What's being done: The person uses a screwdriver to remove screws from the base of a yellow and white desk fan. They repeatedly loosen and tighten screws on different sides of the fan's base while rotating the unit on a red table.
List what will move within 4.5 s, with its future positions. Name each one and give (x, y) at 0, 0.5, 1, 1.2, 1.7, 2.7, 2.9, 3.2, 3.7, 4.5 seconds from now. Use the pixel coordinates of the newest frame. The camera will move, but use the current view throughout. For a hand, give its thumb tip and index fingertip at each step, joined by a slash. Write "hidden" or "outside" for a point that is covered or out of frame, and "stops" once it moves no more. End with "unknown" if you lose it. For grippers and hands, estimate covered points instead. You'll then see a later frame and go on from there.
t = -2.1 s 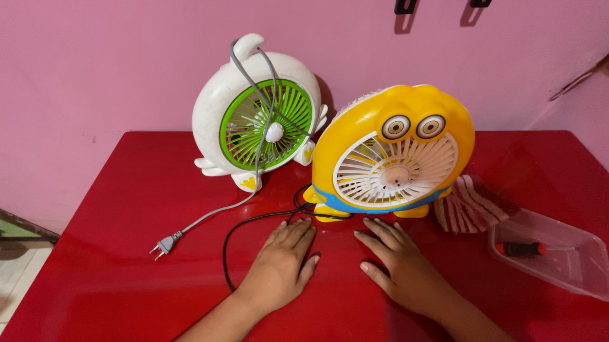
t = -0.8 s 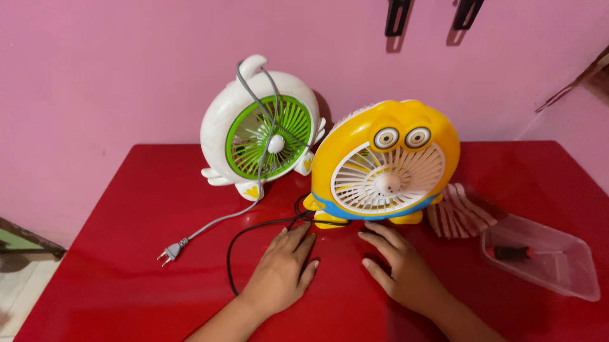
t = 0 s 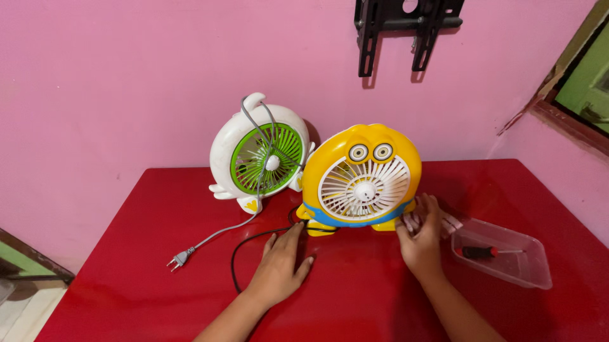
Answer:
yellow and white desk fan: (362, 181) (343, 186) (325, 200) (323, 201) (335, 198) (321, 198) (324, 206) (325, 213) (327, 218) (323, 220)
left hand: (311, 260)/(299, 222) (319, 262)/(301, 218) (336, 296)/(299, 221) (331, 286)/(291, 220) (303, 261)/(288, 222) (259, 237)/(273, 218) (265, 233)/(285, 229) (271, 233)/(286, 226) (273, 234)/(287, 230) (279, 243)/(271, 245)
right hand: (398, 223)/(423, 197) (379, 234)/(394, 207) (349, 276)/(346, 239) (345, 284)/(338, 248) (356, 254)/(376, 222) (362, 261)/(373, 220) (365, 255)/(373, 219) (368, 249)/(376, 213) (368, 250)/(373, 217) (470, 259)/(460, 240)

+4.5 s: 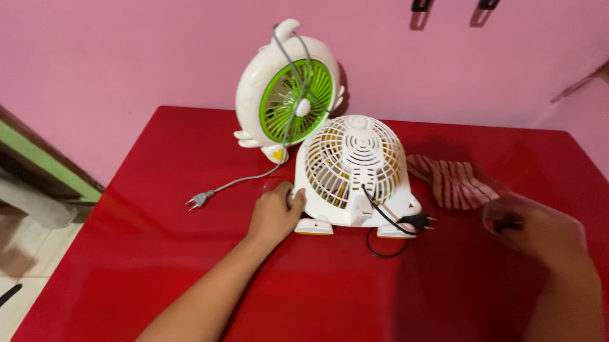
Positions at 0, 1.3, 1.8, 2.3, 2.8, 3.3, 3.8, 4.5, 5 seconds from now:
red and black screwdriver: (510, 224) (428, 209) (337, 195) (338, 197) (331, 203) (321, 201) (320, 206) (319, 211) (325, 211)
left hand: (302, 193)/(293, 194) (308, 200)/(303, 167) (309, 198)/(303, 165) (310, 198)/(304, 164) (310, 198)/(305, 165) (309, 198)/(303, 164) (309, 198)/(303, 164) (307, 199)/(302, 164) (307, 243)/(303, 225)
right hand: (503, 233)/(495, 213) (438, 216)/(457, 195) (339, 202)/(348, 165) (339, 204)/(350, 170) (331, 212)/(337, 176) (315, 214)/(326, 180) (313, 219)/(321, 185) (319, 222)/(315, 194) (315, 220)/(329, 202)

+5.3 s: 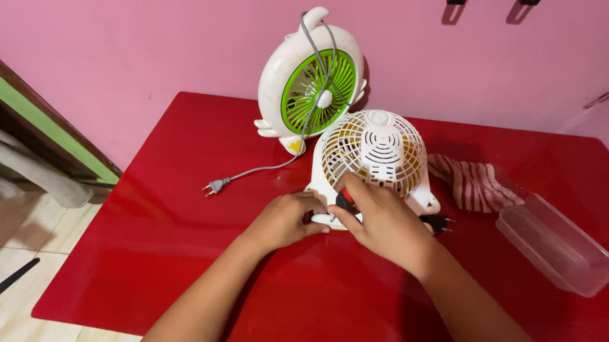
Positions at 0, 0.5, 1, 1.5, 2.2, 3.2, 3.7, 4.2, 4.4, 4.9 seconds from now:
red and black screwdriver: (343, 201) (337, 204) (335, 197) (335, 204) (329, 218) (338, 205) stops
right hand: (333, 210)/(345, 192) (335, 219)/(332, 202) (323, 200)/(337, 190) (337, 211)/(330, 199) (317, 200)/(331, 193) (321, 212)/(331, 194) (331, 219)/(319, 198) (333, 224)/(325, 206) (325, 207)/(334, 191) (322, 204)/(336, 189)

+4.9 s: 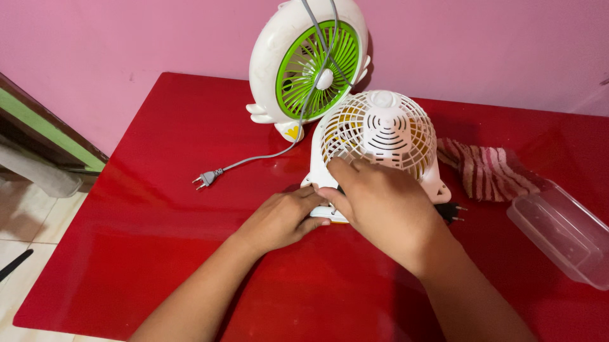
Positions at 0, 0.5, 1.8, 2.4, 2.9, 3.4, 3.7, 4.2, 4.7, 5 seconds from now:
red and black screwdriver: (338, 199) (343, 190) (345, 195) (350, 198) (345, 195) (345, 194) (348, 199) (348, 197) (350, 184) (355, 180)
right hand: (324, 195)/(339, 178) (323, 194)/(340, 177) (334, 198)/(341, 176) (337, 207)/(339, 186) (339, 210)/(334, 189) (337, 201)/(341, 183) (337, 211)/(335, 190) (335, 204)/(338, 181) (347, 199)/(341, 172) (356, 193)/(348, 160)

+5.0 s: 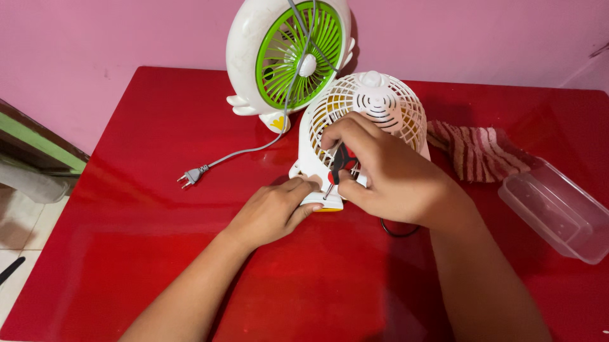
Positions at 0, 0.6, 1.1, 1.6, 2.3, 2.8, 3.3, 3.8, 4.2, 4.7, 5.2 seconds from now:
red and black screwdriver: (338, 167) (342, 163) (333, 178) (333, 184) (330, 200) (326, 199) (327, 195) (330, 184) (329, 181) (334, 186) (328, 201)
right hand: (340, 181)/(329, 147) (348, 178)/(336, 143) (319, 185)/(328, 166) (318, 190)/(326, 171) (335, 212)/(319, 198) (327, 209)/(320, 191) (331, 212)/(321, 189) (315, 199)/(314, 174) (314, 194)/(315, 169) (326, 195)/(324, 176) (332, 211)/(317, 194)

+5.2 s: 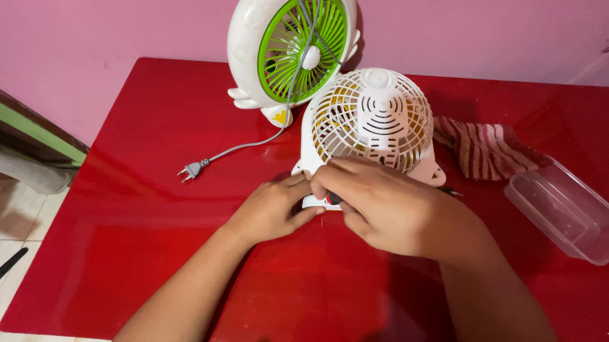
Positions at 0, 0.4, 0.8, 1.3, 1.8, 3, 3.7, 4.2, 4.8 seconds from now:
yellow and white desk fan: (367, 137) (367, 137) (369, 136) (367, 136) (362, 140) (424, 170) (394, 129) (392, 127) (395, 123)
red and black screwdriver: (333, 198) (331, 195) (335, 189) (351, 174) (366, 164) (495, 191) (472, 212) stops
left hand: (320, 213)/(322, 190) (319, 212)/(321, 190) (322, 211)/(321, 194) (319, 214)/(318, 194) (307, 198)/(310, 175) (531, 179)/(555, 162) (446, 222)/(471, 194) (440, 215)/(449, 193) (439, 204)/(452, 182)
right hand: (337, 207)/(322, 190) (337, 205)/(322, 192) (334, 202)/(329, 183) (343, 190)/(339, 161) (370, 176)/(369, 146) (460, 181)/(470, 145) (435, 219)/(439, 196) (433, 216)/(440, 195) (433, 211)/(441, 189)

